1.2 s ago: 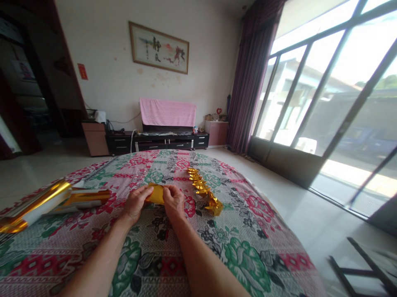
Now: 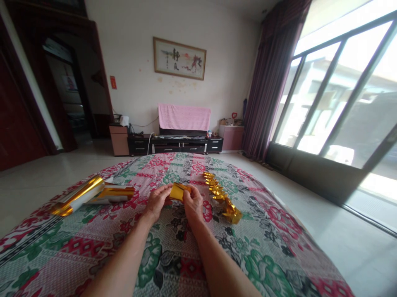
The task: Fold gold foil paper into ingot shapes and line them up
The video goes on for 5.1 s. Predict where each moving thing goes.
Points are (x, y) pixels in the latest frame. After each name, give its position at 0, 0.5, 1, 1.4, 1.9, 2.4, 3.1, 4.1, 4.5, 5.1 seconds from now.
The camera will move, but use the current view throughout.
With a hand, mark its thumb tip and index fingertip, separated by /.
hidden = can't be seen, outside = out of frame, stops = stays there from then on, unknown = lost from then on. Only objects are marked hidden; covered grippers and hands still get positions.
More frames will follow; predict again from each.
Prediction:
left hand: (171, 189)/(173, 185) (171, 189)/(173, 184) (176, 197)/(183, 189) (179, 198)/(182, 193) (177, 193)/(180, 193) (175, 190)/(175, 187) (172, 187)/(172, 185) stops

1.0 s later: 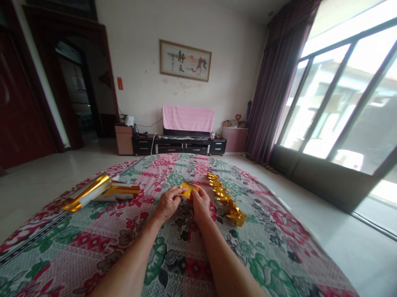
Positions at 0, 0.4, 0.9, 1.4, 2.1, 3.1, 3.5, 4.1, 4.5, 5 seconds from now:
left hand: (180, 197)/(187, 189) (183, 198)/(186, 193) (182, 193)/(185, 193) (180, 190)/(180, 188) (177, 187)/(176, 185) (177, 187)/(175, 183) (177, 187)/(176, 184) stops

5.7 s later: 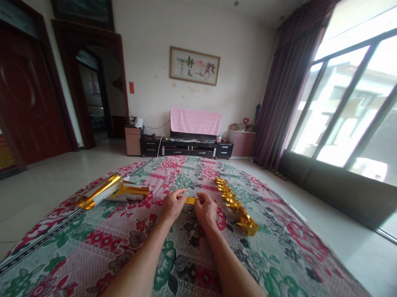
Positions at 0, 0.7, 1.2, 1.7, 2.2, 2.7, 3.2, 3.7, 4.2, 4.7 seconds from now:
left hand: (185, 197)/(187, 190) (184, 200)/(187, 195) (184, 201)/(185, 195) (185, 201)/(185, 205) (189, 204)/(185, 205) (182, 204)/(184, 203) stops
right hand: (199, 200)/(196, 196) (198, 203)/(196, 202) stops

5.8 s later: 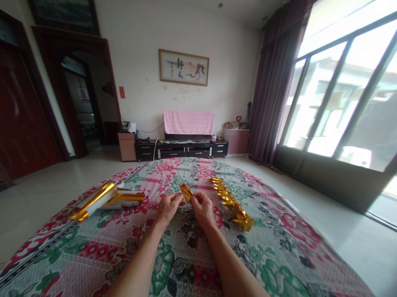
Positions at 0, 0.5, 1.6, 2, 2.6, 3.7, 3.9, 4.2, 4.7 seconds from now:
small gold foil sheet: (187, 194) (185, 194) (184, 194) (185, 195) (185, 198) (184, 201) (184, 201) (182, 203) (181, 202)
left hand: (182, 195)/(184, 194) (184, 195)/(184, 196) (184, 194)/(185, 198) (185, 196)/(186, 198) (185, 197)/(186, 198) (183, 197)/(184, 201) (183, 198)/(183, 202) (182, 198)/(183, 200) (181, 195)/(183, 197)
right hand: (193, 197)/(191, 197) (192, 197)/(190, 196) (190, 198)/(186, 193) (191, 198)/(190, 192) (188, 202)/(186, 203) (185, 204)/(187, 212) stops

